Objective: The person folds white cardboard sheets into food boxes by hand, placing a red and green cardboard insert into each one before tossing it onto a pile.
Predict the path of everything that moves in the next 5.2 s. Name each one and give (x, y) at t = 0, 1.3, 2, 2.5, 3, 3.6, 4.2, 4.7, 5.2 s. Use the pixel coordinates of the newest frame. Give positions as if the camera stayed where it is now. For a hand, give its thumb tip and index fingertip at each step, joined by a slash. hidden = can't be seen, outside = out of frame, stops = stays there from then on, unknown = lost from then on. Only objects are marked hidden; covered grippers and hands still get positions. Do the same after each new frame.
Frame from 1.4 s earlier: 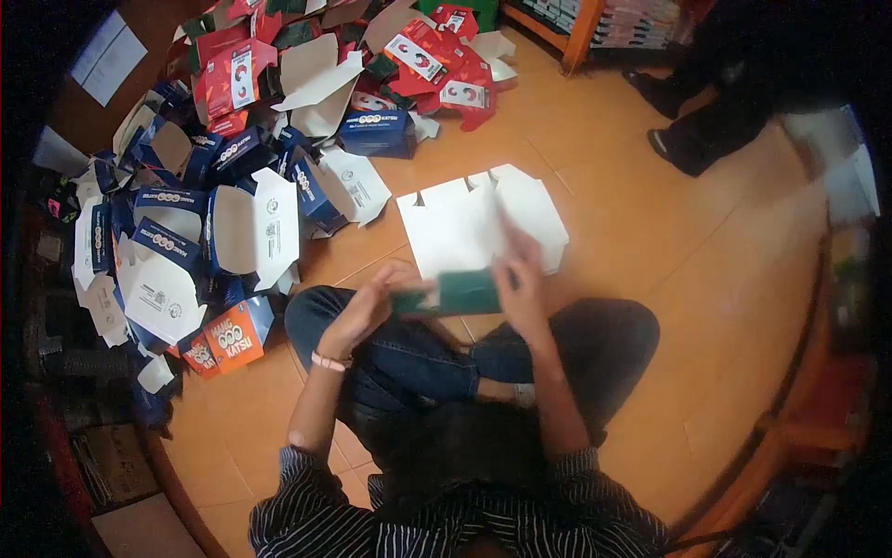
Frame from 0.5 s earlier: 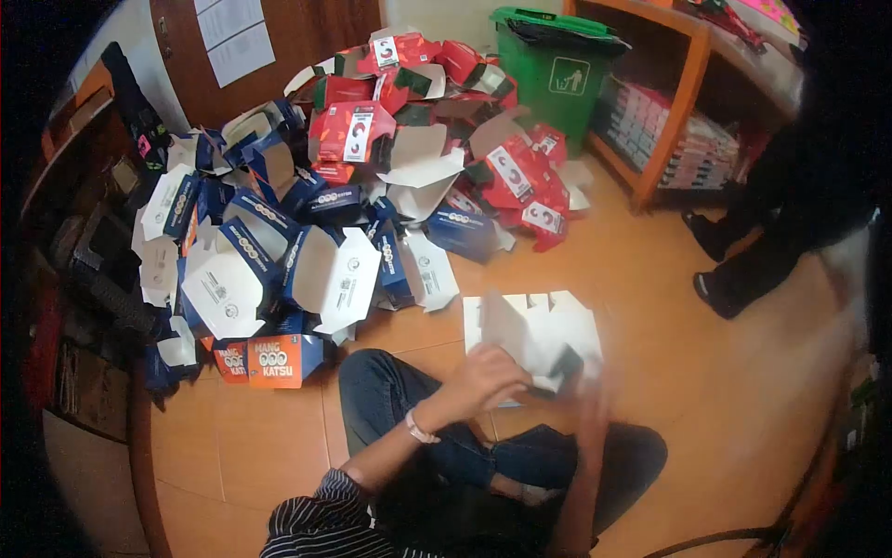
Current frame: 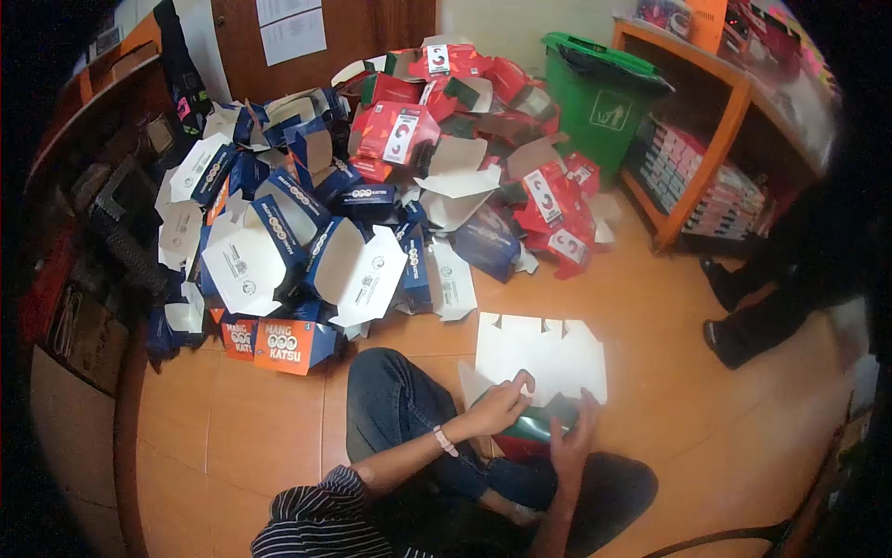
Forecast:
red and green cardboard food box: (523, 416) (533, 282) hidden hidden hidden (564, 118) stops
red and green cardboard food box: (541, 356) (541, 356) (541, 356) (553, 367) (551, 367) (553, 401) (546, 411) (590, 406) (570, 387)
left hand: (529, 401)/(529, 389) (528, 306)/(526, 259) (514, 418)/(537, 397) (520, 409)/(529, 398) (519, 393)/(521, 389) (503, 416)/(495, 417) (495, 418)/(508, 414) (548, 441)/(553, 386) (513, 410)/(516, 401)
right hand: (552, 422)/(565, 401) (590, 385)/(608, 364) (610, 436)/(623, 428) (556, 434)/(561, 429) (552, 433)/(554, 428) (554, 413)/(570, 393) (561, 420)/(565, 416) (598, 446)/(603, 439) (640, 440)/(651, 427)

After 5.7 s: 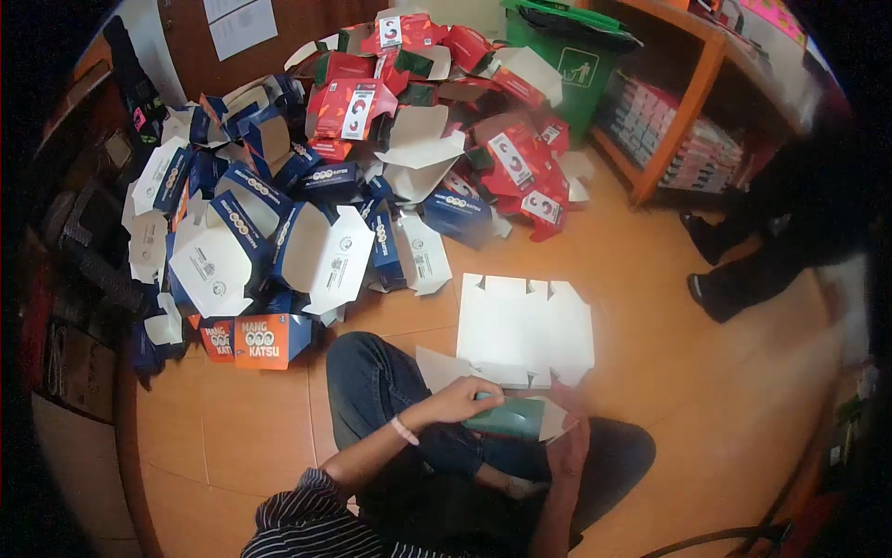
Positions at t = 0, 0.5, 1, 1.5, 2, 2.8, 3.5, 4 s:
red and green cardboard food box: (502, 405) (511, 394) (541, 360) (480, 13) (487, 122) stops
red and green cardboard food box: (524, 328) (524, 328) (524, 328) (524, 328) (524, 328) (606, 340) (570, 357) (609, 348)
left hand: (501, 400)/(498, 404) (500, 409)/(503, 390) (519, 415)/(534, 372) (480, 66)/(447, 20) (522, 381)/(532, 338) (512, 352)/(510, 354) (472, 372)/(473, 367) (498, 345)/(470, 298)
right hand: (563, 419)/(563, 401) (533, 413)/(535, 417) (565, 408)/(564, 417) (604, 394)/(620, 381) (595, 423)/(593, 421) (566, 386)/(575, 371) (549, 378)/(551, 377) (638, 401)/(630, 383)

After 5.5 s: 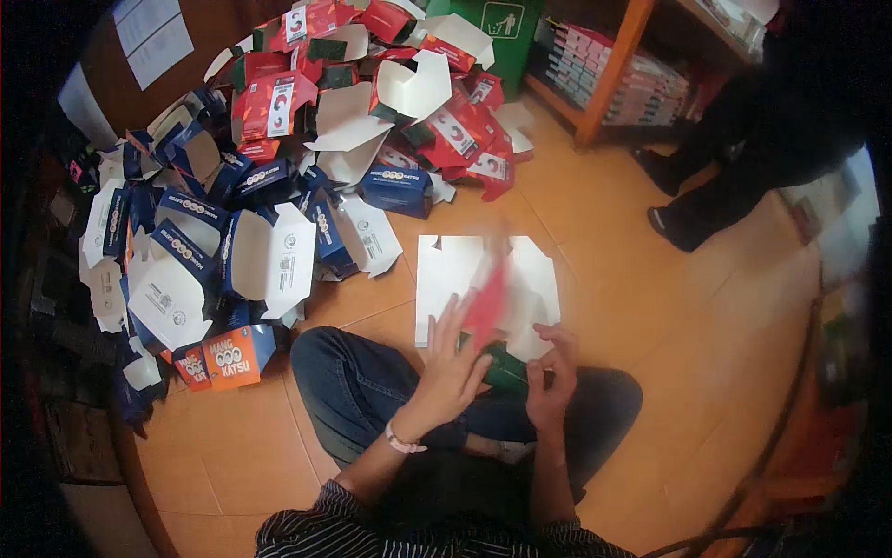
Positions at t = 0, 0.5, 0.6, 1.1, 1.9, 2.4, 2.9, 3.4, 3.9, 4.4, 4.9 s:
red and green cardboard food box: (505, 321) (499, 322) (501, 325) outside hidden hidden hidden hidden hidden (349, 14) (349, 14)
red and green cardboard food box: (446, 272) (446, 272) (446, 272) (446, 272) (496, 287) (512, 291) (473, 325) (518, 305) (524, 314) (485, 301) (470, 358)
left hand: (486, 359)/(488, 333) (486, 358)/(493, 342) (490, 374)/(494, 346) outside (459, 340)/(474, 315) (473, 314)/(474, 316) (435, 336)/(441, 316) (509, 343)/(511, 320) (516, 356)/(528, 319) (468, 347)/(471, 335) (484, 351)/(481, 332)
right hand: (527, 359)/(538, 374) (513, 360)/(525, 372) (516, 354)/(527, 365) (572, 345)/(580, 338) (552, 373)/(554, 370) (528, 318)/(543, 299) (479, 332)/(481, 330) (538, 326)/(535, 334) (549, 330)/(544, 335) (565, 337)/(575, 325) (501, 365)/(501, 350)

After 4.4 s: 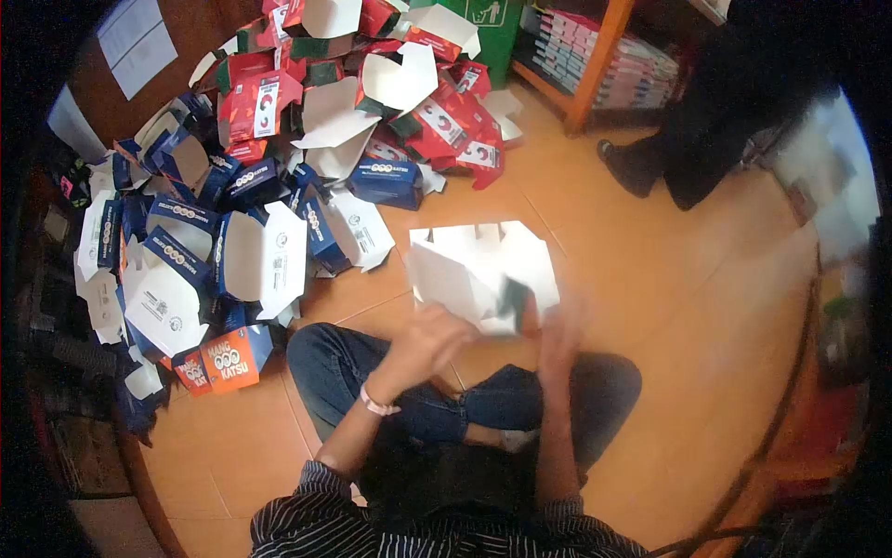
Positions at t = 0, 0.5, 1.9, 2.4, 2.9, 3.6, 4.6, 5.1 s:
red and green cardboard food box: (477, 290) (466, 347) (478, 360) (529, 314) (529, 284) hidden hidden hidden
red and green cardboard food box: (502, 248) (502, 248) (502, 248) (502, 248) (502, 248) (502, 248) (473, 302) (482, 303)
left hand: (462, 337)/(464, 325) (479, 340)/(474, 321) (487, 345)/(491, 327) (491, 339)/(485, 313) (490, 333)/(489, 289) (468, 334)/(490, 290) (449, 321)/(453, 310) (437, 321)/(430, 318)
right hand: (561, 323)/(570, 311) (497, 354)/(496, 339) (499, 362)/(495, 349) (575, 343)/(583, 360) (543, 346)/(574, 317) (622, 369)/(608, 348) (476, 316)/(475, 307) (501, 307)/(505, 308)

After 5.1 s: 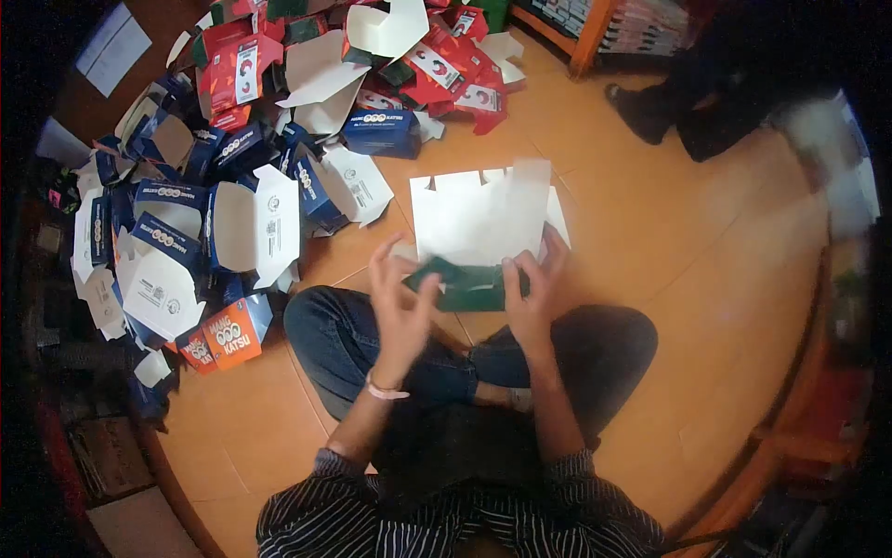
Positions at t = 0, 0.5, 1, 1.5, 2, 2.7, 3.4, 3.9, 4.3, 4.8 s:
red and green cardboard food box: (485, 258) (513, 225) (483, 302) (492, 279) (497, 219) outside stops
red and green cardboard food box: (467, 209) (467, 209) (467, 209) (467, 209) (467, 209) (467, 209) (546, 213) (587, 229) (516, 245) (517, 234)
left hand: (437, 278)/(429, 275) (435, 241)/(416, 207) (483, 291)/(487, 281) (459, 287)/(450, 268) (498, 298)/(507, 263) (471, 293)/(477, 246) (470, 267)/(475, 259) (448, 261)/(456, 233) (403, 268)/(401, 259) (512, 273)/(522, 249)
right hand: (508, 261)/(513, 261) (609, 260)/(600, 243) (530, 281)/(529, 261) (529, 288)/(538, 297) (533, 271)/(546, 282) (582, 286)/(587, 279) (566, 290)/(568, 282) (489, 257)/(497, 240) (506, 251)/(508, 247) (542, 257)/(537, 255)

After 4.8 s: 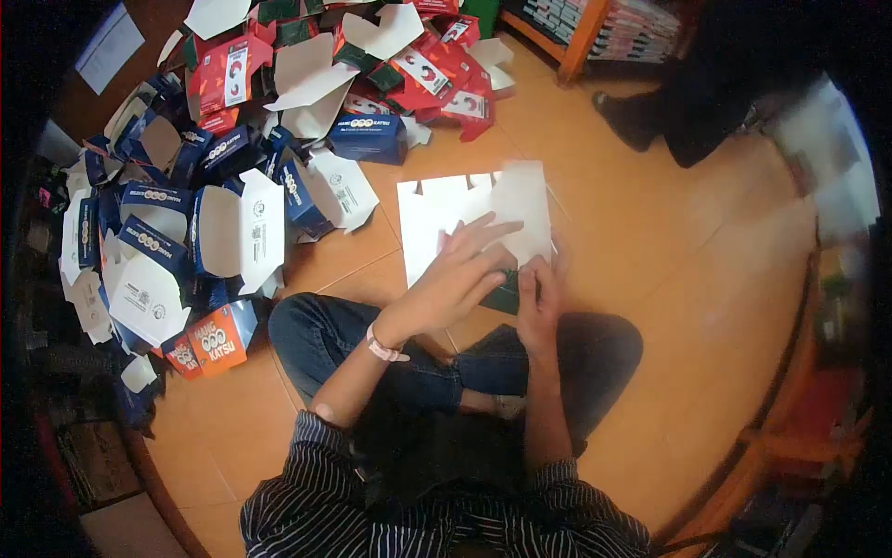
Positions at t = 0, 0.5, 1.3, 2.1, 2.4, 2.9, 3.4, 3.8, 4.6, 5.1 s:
red and green cardboard food box: (502, 251) (491, 225) (440, 353) (437, 261) (445, 248) (360, 45) hidden hidden hidden hidden
red and green cardboard food box: (439, 212) (439, 212) (439, 212) (439, 212) (439, 212) (439, 212) (439, 212) (439, 212) (490, 244) (590, 376)
left hand: (497, 283)/(507, 259) (431, 275)/(434, 260) (459, 324)/(465, 306) (453, 306)/(433, 284) (487, 304)/(477, 286) (415, 155)/(405, 114) (465, 99)/(472, 79) (465, 287)/(469, 269) (456, 265)/(455, 264) (445, 317)/(444, 319)
right hand: (528, 266)/(522, 264) (581, 260)/(585, 241) (489, 315)/(488, 313) (541, 278)/(544, 297) (549, 274)/(549, 290) (547, 256)/(575, 229) unknown

